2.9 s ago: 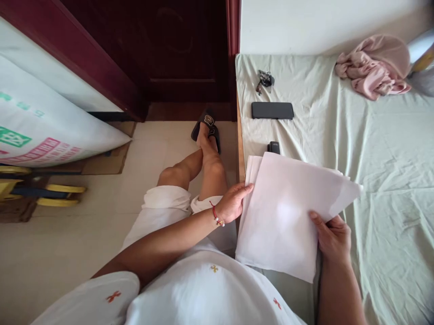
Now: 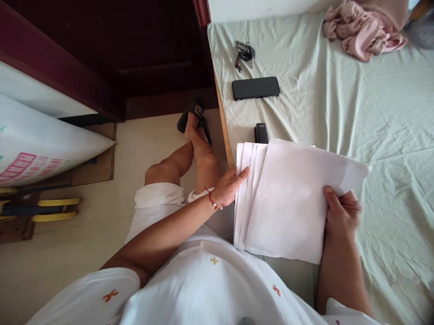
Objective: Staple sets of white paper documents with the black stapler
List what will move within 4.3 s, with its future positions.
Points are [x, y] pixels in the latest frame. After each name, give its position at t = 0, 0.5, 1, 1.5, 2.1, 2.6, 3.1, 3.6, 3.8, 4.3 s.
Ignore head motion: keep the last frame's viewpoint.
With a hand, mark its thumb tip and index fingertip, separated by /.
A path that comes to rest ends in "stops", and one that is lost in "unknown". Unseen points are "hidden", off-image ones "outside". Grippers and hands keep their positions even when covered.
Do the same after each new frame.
stack of white paper sheets: [290, 200] [286, 199] [287, 198] [285, 200] [285, 201] [285, 205] [284, 204] [285, 204] [283, 201] [280, 158]
left hand: [252, 168]/[254, 177] [250, 166]/[249, 176] [256, 172]/[255, 179] [256, 172]/[256, 174] [259, 179]/[256, 182] [264, 189]/[260, 189] [255, 174]/[252, 185] [264, 188]/[260, 188] [261, 182]/[261, 180] [245, 150]/[244, 144]
right hand: [324, 188]/[325, 185] [325, 186]/[329, 185] [328, 185]/[330, 186] [326, 185]/[325, 188] [326, 186]/[326, 191] [325, 186]/[324, 190] [325, 185]/[325, 193] [325, 185]/[325, 192] [329, 186]/[329, 183] [335, 199]/[318, 186]

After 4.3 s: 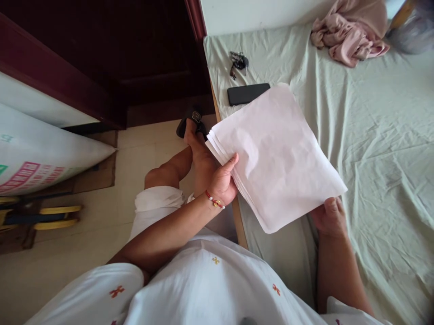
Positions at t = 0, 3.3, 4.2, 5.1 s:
stack of white paper sheets: [273, 159] [283, 157] [282, 202] [294, 205]
right hand: [326, 196]/[312, 184] [302, 182]/[305, 173] [309, 184]/[306, 167] [313, 176]/[312, 180]

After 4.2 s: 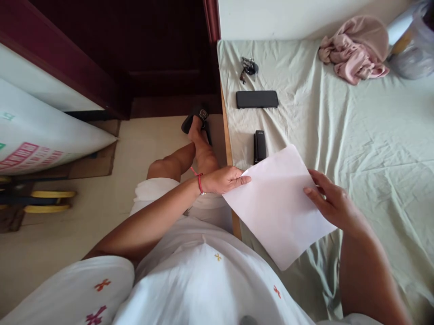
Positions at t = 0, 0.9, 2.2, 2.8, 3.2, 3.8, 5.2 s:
stack of white paper sheets: [280, 204] [290, 209] [293, 209] [292, 202] [304, 181] [288, 195] [287, 197]
left hand: [257, 182]/[232, 186] [242, 151]/[254, 146] [260, 161]/[260, 152] [255, 158]/[259, 150] [252, 155]/[255, 140] [257, 157]/[246, 168] [256, 159]/[247, 167]
right hand: [306, 190]/[305, 174] [310, 183]/[309, 187] [314, 184]/[315, 188] [315, 182]/[314, 186] [332, 179]/[333, 185] [315, 181]/[310, 178] [306, 185]/[307, 188]

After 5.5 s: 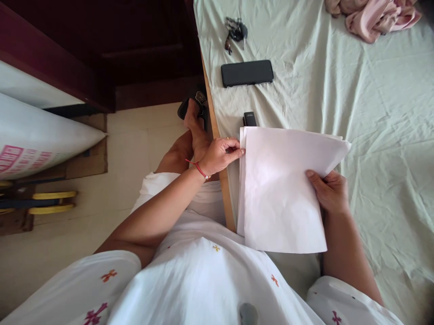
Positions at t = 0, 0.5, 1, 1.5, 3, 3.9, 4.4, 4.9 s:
stack of white paper sheets: [284, 187] [284, 189] [283, 151] [281, 128] [300, 145] [261, 191] [258, 201] [266, 208]
left hand: [249, 152]/[238, 158] [250, 149]/[237, 161] [251, 149]/[249, 145] [246, 146]/[242, 137] [229, 139]/[223, 149] [214, 165]/[216, 172] [223, 178]/[211, 190] [244, 181]/[227, 186]
right hand: [307, 172]/[307, 177] [307, 173]/[308, 178] [338, 178]/[315, 173] [312, 180]/[320, 163] [303, 177]/[315, 165] [277, 223]/[285, 215] [289, 234]/[293, 228] [289, 181]/[298, 181]

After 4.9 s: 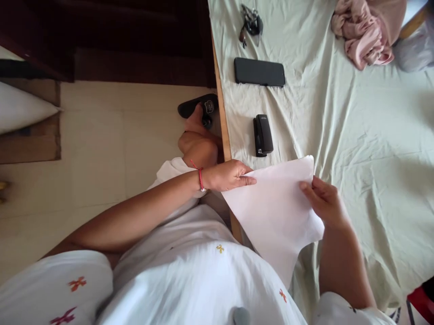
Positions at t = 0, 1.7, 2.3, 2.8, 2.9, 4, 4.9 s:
stack of white paper sheets: [278, 210] [289, 197] [288, 197] [284, 208] [292, 215] [263, 187] [262, 187]
left hand: [263, 185]/[241, 189] [258, 141]/[272, 140] [250, 141]/[276, 136] [248, 140]/[275, 137] [253, 141]/[277, 135] [235, 172]/[227, 174] [224, 168]/[225, 167]
right hand: [298, 186]/[302, 186] [314, 175]/[314, 180] [313, 175]/[312, 178] [311, 183]/[308, 185] [322, 192]/[319, 192] [289, 181]/[296, 178] [294, 179]/[294, 177]

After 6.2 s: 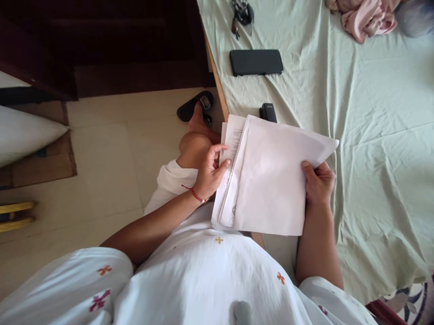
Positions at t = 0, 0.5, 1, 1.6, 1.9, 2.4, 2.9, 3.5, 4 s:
left hand: [234, 160]/[225, 147] [238, 162]/[234, 164] [239, 161]/[229, 164] [236, 166]/[228, 169] [234, 157]/[225, 154] [235, 161]/[228, 173] [236, 161]/[234, 167] [232, 161]/[234, 163] [235, 163]/[229, 174]
right hand: [304, 163]/[305, 160] [302, 163]/[302, 160] [308, 161]/[312, 165] [309, 162]/[309, 167] [310, 162]/[309, 168] [309, 162]/[307, 167] [316, 160]/[316, 165] [311, 163]/[310, 166] [309, 163]/[308, 166]

